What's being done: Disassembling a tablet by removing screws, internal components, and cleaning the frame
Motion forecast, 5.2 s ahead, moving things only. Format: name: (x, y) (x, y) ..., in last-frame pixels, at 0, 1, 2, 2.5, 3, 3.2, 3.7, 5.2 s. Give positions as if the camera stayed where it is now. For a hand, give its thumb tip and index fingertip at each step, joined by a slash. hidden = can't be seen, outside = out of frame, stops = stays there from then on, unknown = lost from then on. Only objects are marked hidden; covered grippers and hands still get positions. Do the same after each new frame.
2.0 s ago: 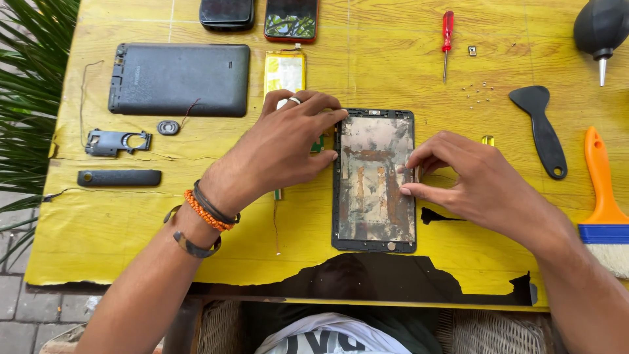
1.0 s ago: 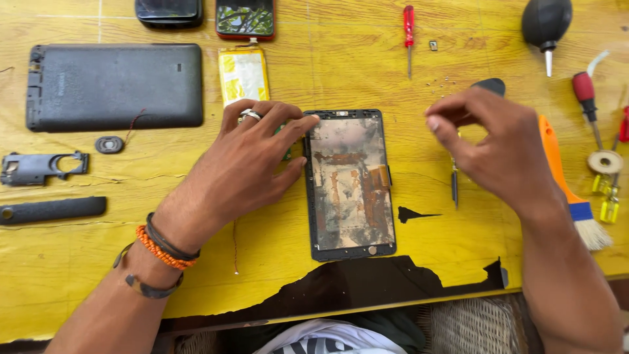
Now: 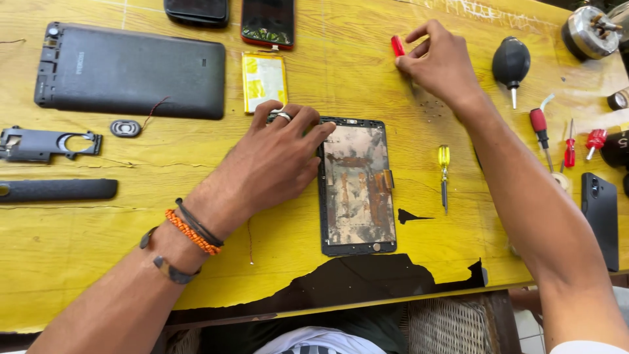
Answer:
small red-handled screwdriver: (403, 61) (422, 87) (410, 92) (411, 90) (410, 91) (409, 90) (409, 90) (429, 95)
left hand: (313, 158)/(329, 127) (348, 197)/(350, 127) (350, 212)/(356, 126) (330, 268)/(370, 138) (328, 270)/(369, 138) (329, 268)/(368, 139) (331, 268)/(368, 139) (327, 266)/(367, 142)
right hand: (399, 64)/(406, 44) (419, 84)/(436, 74) (409, 84)/(415, 78) (409, 82)/(416, 75) (407, 82)/(414, 78) (408, 81)/(416, 74) (408, 82)/(414, 76) (414, 94)/(437, 84)

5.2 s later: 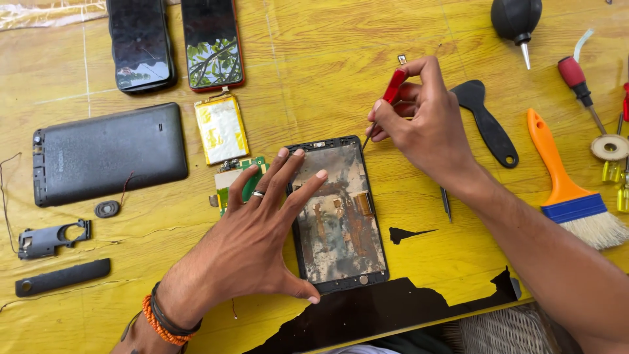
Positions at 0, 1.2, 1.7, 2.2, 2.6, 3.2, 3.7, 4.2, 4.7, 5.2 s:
small red-handled screwdriver: (386, 104) (408, 125) (402, 138) (401, 131) (400, 130) hidden hidden (393, 133) (396, 135) (394, 147)
right hand: (372, 105)/(396, 87) (394, 135)/(393, 138) (406, 154)/(391, 141) (395, 129)/(390, 136) (397, 127)/(391, 136) (389, 151)/(387, 157) (398, 154)/(378, 140) (390, 130)/(385, 140) (391, 132)/(391, 141) (381, 160)/(380, 143)

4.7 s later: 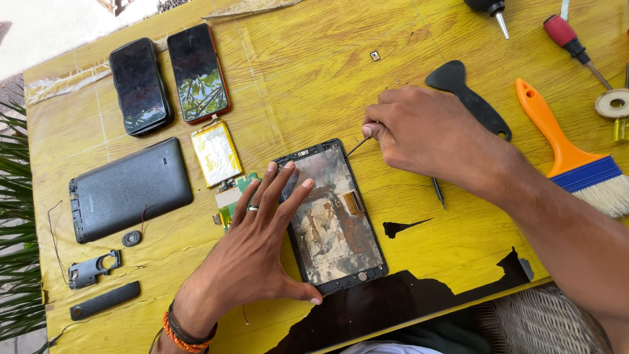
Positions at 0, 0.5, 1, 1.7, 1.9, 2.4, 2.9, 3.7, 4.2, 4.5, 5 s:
small red-handled screwdriver: (377, 128) (376, 140) (379, 134) (379, 153) (383, 155) (399, 188) (434, 225) (424, 214) stops
left hand: (324, 307)/(310, 183) (324, 307)/(309, 184) (325, 306)/(310, 184) (325, 305)/(311, 185) (325, 305)/(312, 184) (324, 304)/(311, 184) (326, 302)/(312, 183) (326, 305)/(313, 182) (325, 306)/(315, 182) (323, 305)/(340, 181) (342, 264)/(374, 190)
right hand: (370, 127)/(376, 135) (365, 155)/(363, 139) (365, 142)/(370, 143) (369, 156)/(371, 155) (378, 163)/(373, 162) (401, 202)/(385, 187) (422, 232)/(415, 225) (412, 219)/(408, 216) stops

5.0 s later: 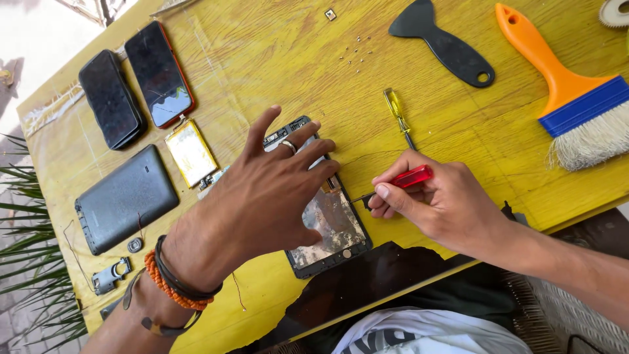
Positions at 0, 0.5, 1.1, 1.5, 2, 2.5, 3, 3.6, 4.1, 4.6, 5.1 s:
small red-handled screwdriver: (395, 184) (395, 184) (393, 184) (393, 184) (393, 182) (389, 189) (407, 208) (416, 253) (410, 260) (413, 243) (415, 244)
left hand: (319, 245)/(342, 165) (314, 230)/(344, 183) (315, 266)/(340, 177) (311, 264)/(340, 182) (313, 267)/(341, 179) (311, 268)/(342, 178) (314, 268)/(349, 187) (351, 282)/(343, 255) (370, 299)/(346, 254) (362, 304)/(341, 254) (360, 306)/(341, 254)
right hand: (379, 190)/(379, 189) (378, 191)/(380, 190) (377, 193)/(379, 193) (376, 191)/(378, 189) (376, 189)/(378, 193) (369, 199)/(370, 204) (386, 216)/(397, 217) (393, 247)/(396, 244) (392, 257)/(393, 258) (396, 248)/(397, 250) (396, 247)/(403, 251)

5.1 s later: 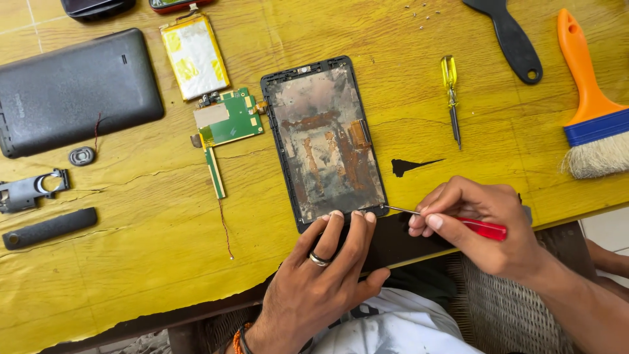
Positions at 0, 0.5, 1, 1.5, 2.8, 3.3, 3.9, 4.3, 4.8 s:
small red-handled screwdriver: (448, 220) (447, 218) (446, 218) (452, 220) (438, 231) (438, 226) (448, 225) (442, 215) (379, 243)
left hand: (388, 272)/(371, 217) (389, 273)/(371, 218) (390, 273)/(370, 219) (389, 274)/(371, 219) (377, 269)/(363, 219) (382, 270)/(363, 218) (372, 269)/(354, 224) (298, 234)/(287, 203) (299, 243)/(277, 209)
right hand: (429, 220)/(431, 226) (429, 219)/(426, 223) (429, 220)/(429, 223) (431, 219)/(434, 223) (408, 229)/(415, 236) (416, 229)/(413, 226) (421, 222)/(418, 222) (416, 224)/(416, 210) (357, 238)/(356, 237)

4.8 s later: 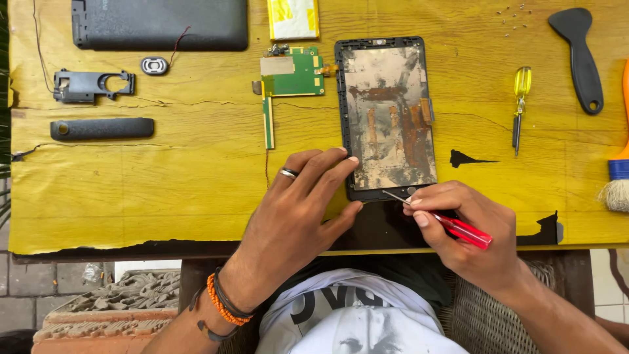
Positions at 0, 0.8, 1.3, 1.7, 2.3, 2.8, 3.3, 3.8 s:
small red-handled screwdriver: (439, 218) (431, 224) (439, 225) (465, 166) outside (453, 21) (474, 24) (474, 21)
left hand: (359, 202)/(354, 162) (362, 201)/(354, 153) (362, 200)/(344, 179) (356, 202)/(343, 170) (354, 147)/(350, 119) (343, 61)/(362, 54) (370, 80)/(359, 55) (399, 123)/(391, 39)
right hand: (418, 209)/(415, 209) (410, 217)/(410, 211) (417, 218)/(419, 214) (441, 160)/(438, 161) outside (424, 18)/(410, 14) (463, 2)/(446, 43) (465, 0)/(465, 22)

